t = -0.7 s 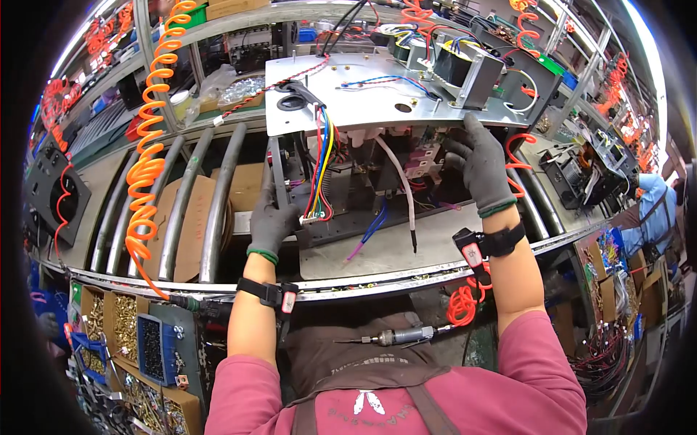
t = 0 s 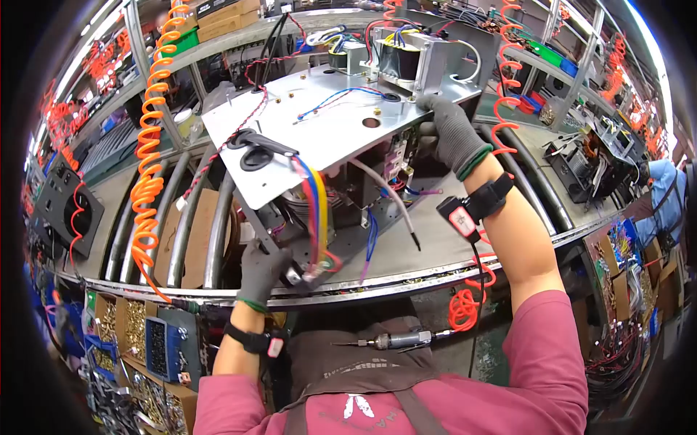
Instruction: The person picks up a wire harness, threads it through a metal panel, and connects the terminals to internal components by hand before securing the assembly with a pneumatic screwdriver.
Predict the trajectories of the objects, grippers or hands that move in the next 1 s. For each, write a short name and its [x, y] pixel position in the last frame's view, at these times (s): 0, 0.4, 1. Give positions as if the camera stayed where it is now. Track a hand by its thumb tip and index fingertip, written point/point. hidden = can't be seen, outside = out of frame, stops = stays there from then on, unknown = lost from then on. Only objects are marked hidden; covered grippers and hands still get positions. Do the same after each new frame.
metal chassis assembly with silver top panel, transformers and wires: [340, 152] [341, 173] [331, 176]
left hand: [284, 246]/[276, 237] [378, 329]/[372, 311] [293, 290]/[286, 270]
right hand: [419, 98]/[421, 107] [419, 82]/[409, 87] [438, 241]/[437, 233]

